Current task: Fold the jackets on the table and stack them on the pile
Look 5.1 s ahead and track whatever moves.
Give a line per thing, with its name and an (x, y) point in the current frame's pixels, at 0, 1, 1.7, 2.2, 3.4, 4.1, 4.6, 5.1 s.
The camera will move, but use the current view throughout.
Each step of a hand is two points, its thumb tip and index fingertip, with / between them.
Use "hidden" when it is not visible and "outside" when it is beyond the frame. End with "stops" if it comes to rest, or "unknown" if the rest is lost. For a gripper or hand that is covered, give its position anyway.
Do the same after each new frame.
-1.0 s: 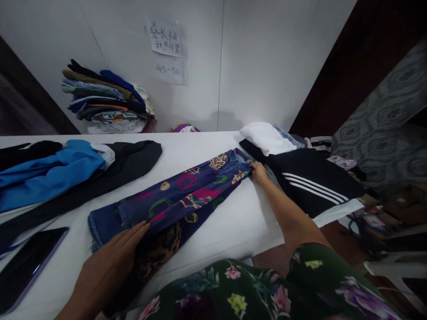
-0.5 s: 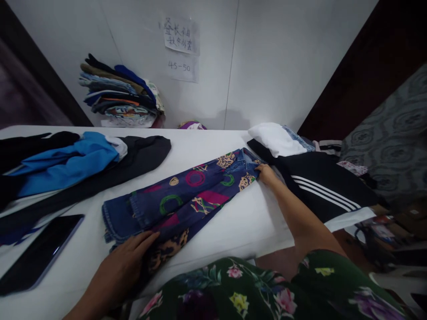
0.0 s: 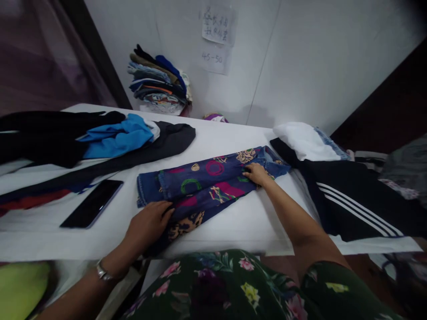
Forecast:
left hand: (171, 209)/(172, 207) (161, 213)/(154, 212) (165, 227)/(171, 224) (148, 211)/(144, 197) (146, 207)/(142, 191) (183, 199)/(180, 185) (179, 199)/(180, 188) unknown
right hand: (242, 174)/(242, 169) (243, 174)/(244, 174) (242, 176)/(243, 175) (244, 175)/(244, 174) (240, 171)/(238, 169) (215, 182)/(214, 169) (273, 173)/(270, 168) (271, 169)/(267, 169)

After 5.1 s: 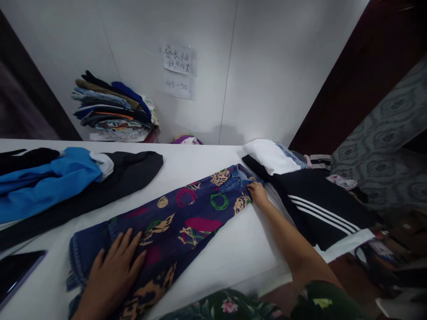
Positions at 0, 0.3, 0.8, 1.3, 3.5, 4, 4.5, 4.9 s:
patterned navy denim jacket: (175, 227) (175, 227) (185, 229) (196, 224) (213, 203) (218, 201) stops
right hand: (249, 189)/(245, 189) (212, 195)/(210, 183) (194, 201)/(195, 191) (174, 228)/(173, 213) unknown

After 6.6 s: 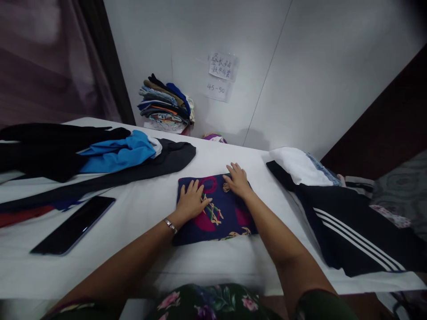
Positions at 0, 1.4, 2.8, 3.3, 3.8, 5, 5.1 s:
patterned navy denim jacket: (215, 208) (214, 209) (215, 208) (209, 206) (209, 206) (204, 204) (204, 204)
left hand: (211, 198)/(205, 185) (212, 200)/(207, 189) (191, 188)/(182, 178) (186, 188)/(179, 176) (186, 187)/(177, 175) (179, 187)/(171, 175) (179, 187)/(171, 175)
right hand: (226, 178)/(227, 168) (223, 185)/(226, 178) (252, 203)/(257, 194) (247, 203)/(247, 195) (253, 202)/(254, 196) unknown

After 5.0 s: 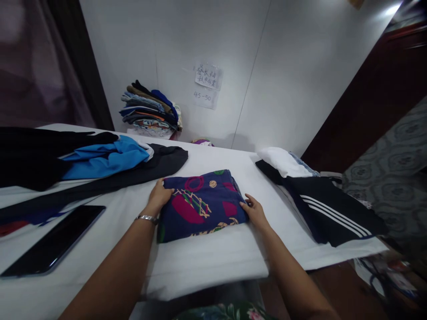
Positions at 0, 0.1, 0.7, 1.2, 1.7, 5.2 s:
patterned navy denim jacket: (202, 204) (202, 204) (202, 205) (204, 205) (209, 208) (210, 205)
left hand: (175, 190)/(165, 178) (175, 189)/(165, 178) (173, 188)/(165, 179) (173, 191)/(167, 180) (174, 193)/(167, 181) (180, 191)/(185, 195)

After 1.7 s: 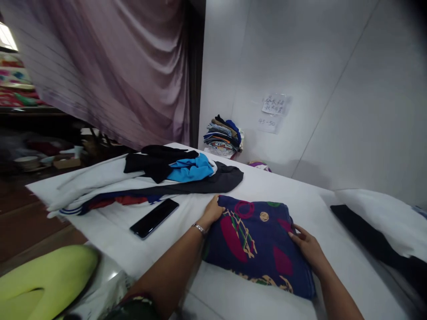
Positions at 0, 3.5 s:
left hand: (225, 209)/(222, 196) (231, 210)/(234, 216)
right hand: (288, 230)/(289, 224) (322, 303)/(307, 291)

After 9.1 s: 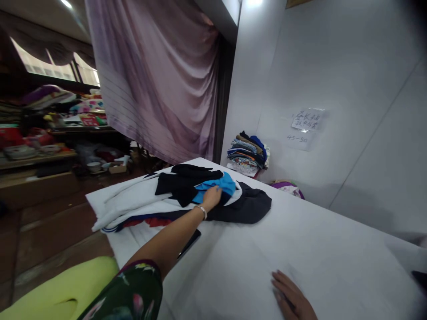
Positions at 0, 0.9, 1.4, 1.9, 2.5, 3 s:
black jacket with white hem: (181, 180) (181, 179) (179, 178) (196, 165) (255, 177) (361, 289)
left hand: (222, 191)/(220, 191) (201, 174)/(201, 170) (204, 175)/(199, 172) (213, 142)/(212, 143) (300, 132)/(306, 126) outside
right hand: (279, 296)/(270, 280) (281, 298)/(271, 284) (281, 297)/(272, 284) (281, 295)/(272, 281) (284, 289)/(281, 267) unknown

